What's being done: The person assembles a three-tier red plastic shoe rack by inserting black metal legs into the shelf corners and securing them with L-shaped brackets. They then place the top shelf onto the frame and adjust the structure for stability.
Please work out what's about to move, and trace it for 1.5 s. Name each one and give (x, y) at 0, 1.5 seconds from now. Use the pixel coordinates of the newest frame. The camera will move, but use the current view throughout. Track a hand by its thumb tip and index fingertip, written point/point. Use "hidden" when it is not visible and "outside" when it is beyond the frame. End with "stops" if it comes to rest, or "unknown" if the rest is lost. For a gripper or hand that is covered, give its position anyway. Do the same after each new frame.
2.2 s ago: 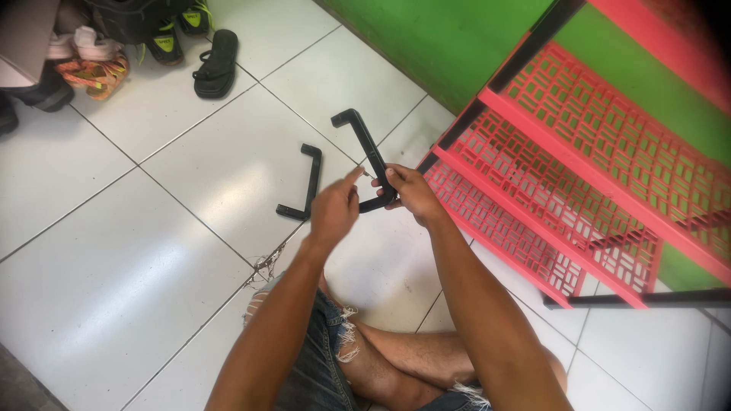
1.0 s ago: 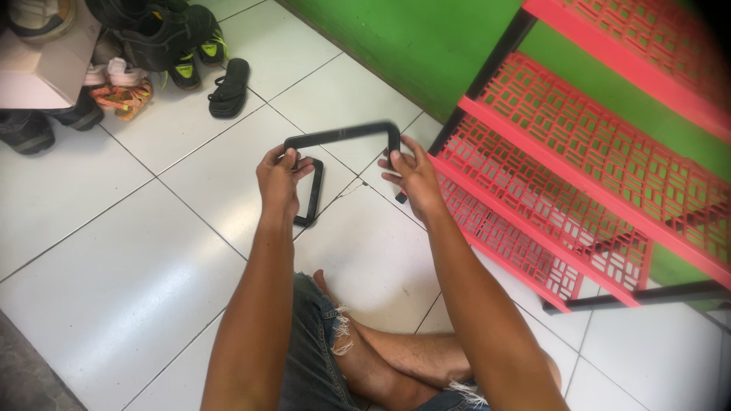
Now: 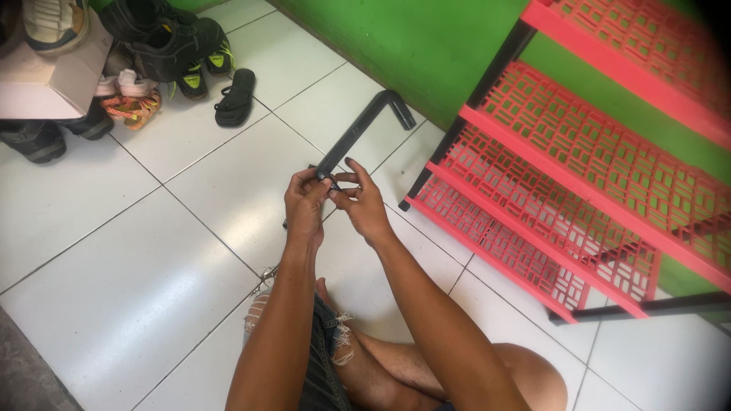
black U-shaped plastic handle: (355, 132) outside
left hand: (328, 180)/(321, 171) (451, 65)/(438, 46)
right hand: (331, 193)/(348, 160) outside

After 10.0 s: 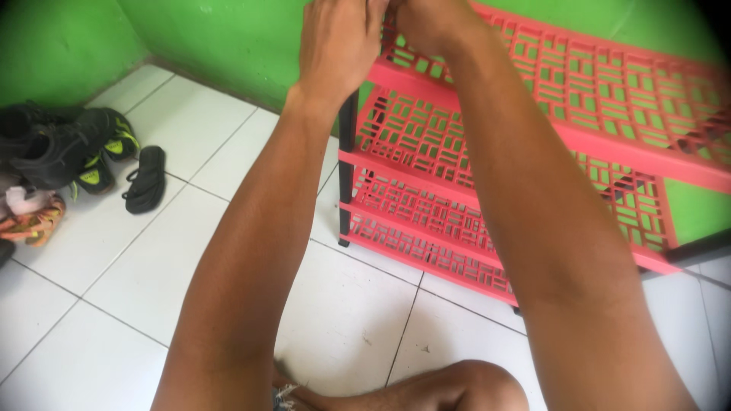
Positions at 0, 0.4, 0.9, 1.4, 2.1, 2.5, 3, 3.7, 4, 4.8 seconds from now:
left hand: outside/(367, 1) (374, 43)/outside (315, 121)/(287, 69) (224, 247)/(225, 246) (224, 303)/(224, 297) (233, 312)/(232, 309) (242, 324)/(235, 315) (236, 327)/(235, 300) (231, 324)/(230, 289) (206, 311)/(208, 288)
right hand: (392, 4)/(386, 4) (383, 34)/outside (328, 102)/(315, 71) (243, 246)/(240, 240) (232, 307)/(222, 290) (229, 317)/(221, 303) (247, 317)/(248, 303) (246, 316)/(253, 301) (250, 311)/(259, 298) (260, 297)/(259, 280)

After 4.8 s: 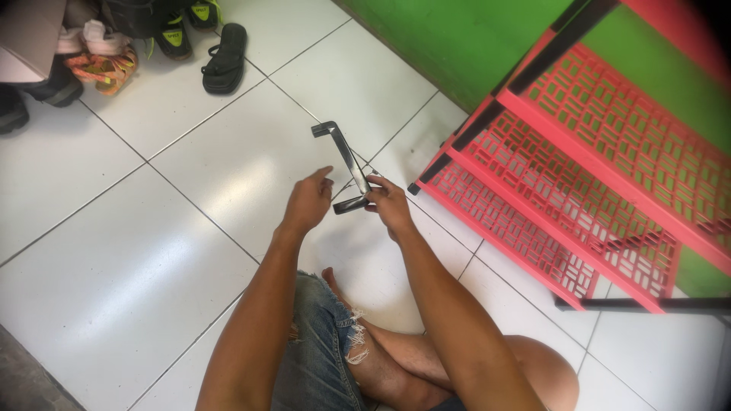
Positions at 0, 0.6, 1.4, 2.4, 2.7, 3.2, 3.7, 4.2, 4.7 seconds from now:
black U-shaped plastic handle: (351, 162) (357, 175) (422, 154) (715, 152) outside outside outside outside outside
left hand: (325, 189)/(328, 168) (300, 169)/(302, 162) (316, 145)/(342, 142) (576, 184)/(577, 143) outside outside outside outside outside
right hand: (368, 195)/(366, 179) (400, 164)/(394, 145) (446, 155)/(446, 132) (629, 148)/(687, 92) (719, 175)/outside outside outside outside outside

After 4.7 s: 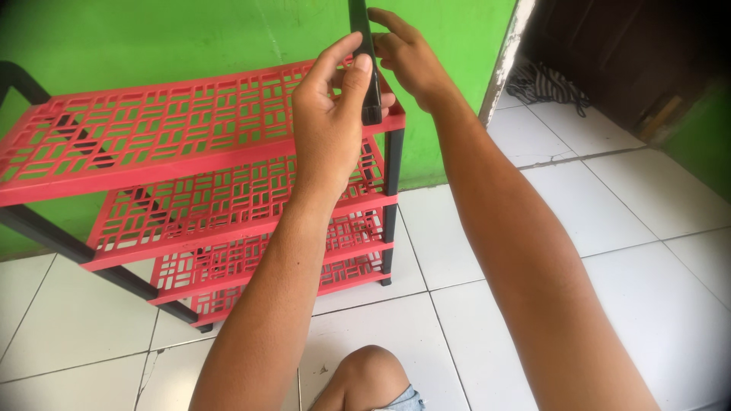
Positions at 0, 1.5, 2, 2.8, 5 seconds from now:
black U-shaped plastic handle: (362, 34) (382, 31) (386, 36) (386, 44) (394, 59)
left hand: (364, 59)/(364, 36) (403, 60)/(396, 38) (408, 67)/(401, 48) (409, 79)/(408, 57) (315, 93)/(322, 75)
right hand: (385, 38)/(372, 11) (395, 42)/(380, 35) (395, 54)/(381, 53) (386, 73)/(374, 59) (366, 11)/(377, 25)

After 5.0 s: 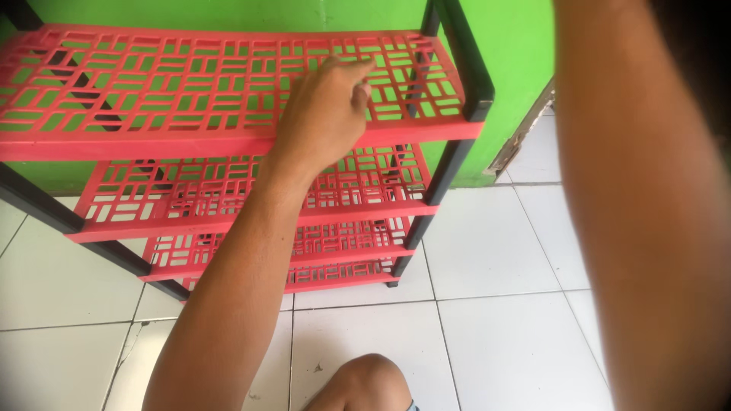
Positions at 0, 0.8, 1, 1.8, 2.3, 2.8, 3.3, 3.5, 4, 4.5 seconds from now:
red plastic shoe rack with black legs: (251, 177) (251, 177) (251, 177) (251, 177) (251, 177) (251, 177) (251, 177) (251, 177) (241, 204) (240, 196)
left hand: (362, 90)/(373, 66) (386, 104)/(377, 78) (380, 104)/(370, 90) (56, 274)/outside (128, 250)/(12, 246) (255, 197)/(215, 141) (289, 289)/(239, 271) (300, 283)/(259, 278) (302, 261)/(278, 267) (300, 255)/(276, 258)
right hand: outside/(442, 5) outside/(462, 10) (436, 6)/(443, 21) (455, 232)/(454, 207) (417, 272)/(441, 235) (298, 207)/(281, 153) (285, 211)/(281, 154) (250, 222)/(217, 169) (242, 205)/(210, 150) (250, 191)/(209, 143)

